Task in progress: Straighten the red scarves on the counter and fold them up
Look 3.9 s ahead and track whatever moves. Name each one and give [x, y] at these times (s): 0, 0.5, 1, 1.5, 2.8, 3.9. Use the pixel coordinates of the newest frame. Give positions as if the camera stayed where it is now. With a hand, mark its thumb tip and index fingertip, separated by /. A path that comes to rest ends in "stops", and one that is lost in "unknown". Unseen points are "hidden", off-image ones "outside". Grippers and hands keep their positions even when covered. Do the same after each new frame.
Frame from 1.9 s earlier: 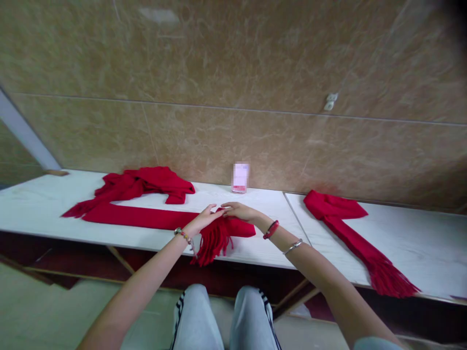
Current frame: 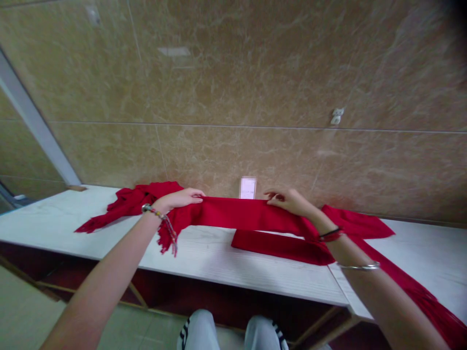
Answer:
long red fringed scarf: [232, 214] [210, 237] [212, 237] [220, 235] [214, 238] [211, 236]
left hand: [202, 202]/[206, 201] [174, 218]/[177, 214] [205, 232]/[203, 224] [209, 232]/[206, 224] [191, 240]/[196, 229] [229, 237]/[232, 228]
right hand: [267, 203]/[262, 196] [253, 233]/[248, 224] [253, 241]/[252, 236] [291, 216]/[288, 214] [311, 248]/[301, 241] [314, 246]/[313, 239]

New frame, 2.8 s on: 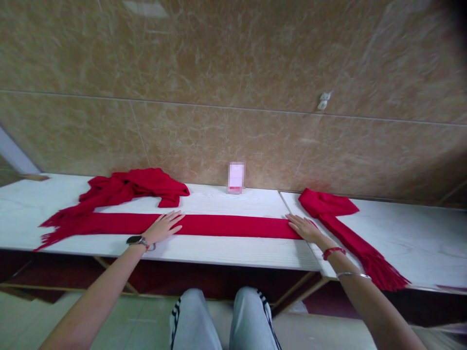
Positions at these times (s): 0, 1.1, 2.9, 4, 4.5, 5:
left hand: [179, 227]/[184, 216] [218, 223]/[222, 214] [250, 221]/[248, 217] [271, 221]/[266, 213] [274, 239]/[277, 226] [271, 237]/[275, 229]
right hand: [293, 227]/[285, 221] [295, 225]/[295, 219] unknown

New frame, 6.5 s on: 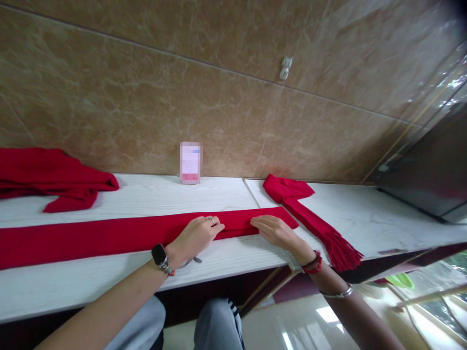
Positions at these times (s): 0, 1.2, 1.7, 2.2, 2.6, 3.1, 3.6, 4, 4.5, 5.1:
long red fringed scarf: [137, 233] [133, 235] [132, 234] [133, 234] [127, 236] [126, 222] [134, 216] [128, 218] stops
left hand: [216, 230]/[222, 231] [214, 242]/[229, 241] [231, 246]/[237, 229] [231, 245]/[241, 236] [214, 239]/[219, 221] [202, 224]/[208, 211] [197, 216]/[203, 217] [196, 226]/[205, 223] [195, 223]/[200, 221] [161, 229]/[169, 227]
right hand: [259, 229]/[249, 225] [260, 239]/[254, 243] [242, 231]/[238, 216] [274, 225]/[267, 219] [241, 226]/[235, 213] [222, 219]/[213, 207] [225, 215]/[219, 215] [226, 220]/[220, 222] [213, 222]/[209, 224] [186, 226]/[186, 228]

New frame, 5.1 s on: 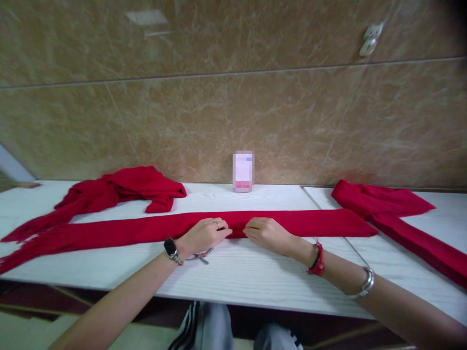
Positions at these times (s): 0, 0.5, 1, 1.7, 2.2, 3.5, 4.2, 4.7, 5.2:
left hand: [223, 234]/[230, 233] [218, 235]/[224, 234] [188, 238]/[194, 234] [164, 239]/[173, 225] [110, 240]/[134, 230] unknown
right hand: [246, 234]/[245, 237] [250, 239]/[243, 239] [211, 236]/[212, 239] [199, 237]/[190, 234] [186, 241]/[178, 238] [120, 253]/[116, 238] [119, 253]/[117, 242] [119, 241]/[129, 226] [89, 241]/[102, 225]

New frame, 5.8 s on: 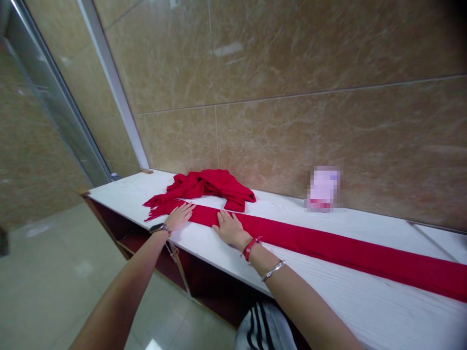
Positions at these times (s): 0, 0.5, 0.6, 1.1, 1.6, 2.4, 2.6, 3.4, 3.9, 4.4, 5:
long red fringed scarf: [273, 232] [273, 231] [273, 230] [275, 229] [275, 229] [283, 229] [281, 227] [281, 229] stops
left hand: [190, 213]/[195, 207] [229, 215]/[233, 206] [232, 222]/[237, 214] [248, 216]/[248, 209] [303, 238]/[310, 230] [349, 246]/[349, 235] [356, 254]/[363, 246] [362, 260]/[360, 258] [361, 258]/[359, 259] [356, 263]/[358, 265] [357, 257]/[357, 245]
right hand: [214, 225]/[219, 213] [238, 222]/[243, 211] [248, 226]/[252, 215] [338, 245]/[336, 232] [434, 269]/[414, 261] unknown

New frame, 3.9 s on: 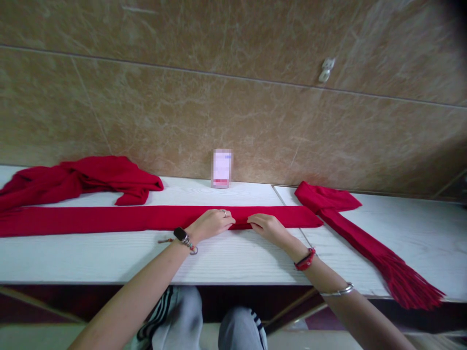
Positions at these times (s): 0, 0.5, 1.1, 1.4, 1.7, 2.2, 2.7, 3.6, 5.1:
left hand: [232, 224]/[233, 224] [231, 228]/[233, 229] [232, 224]/[235, 213] [227, 225]/[227, 210] stops
right hand: [252, 224]/[244, 223] [252, 226]/[245, 224] [243, 220]/[239, 211] [237, 222]/[235, 211] [285, 223]/[276, 219] [254, 216]/[252, 202] [291, 221]/[281, 218] [294, 222]/[284, 220] [234, 218]/[231, 208]

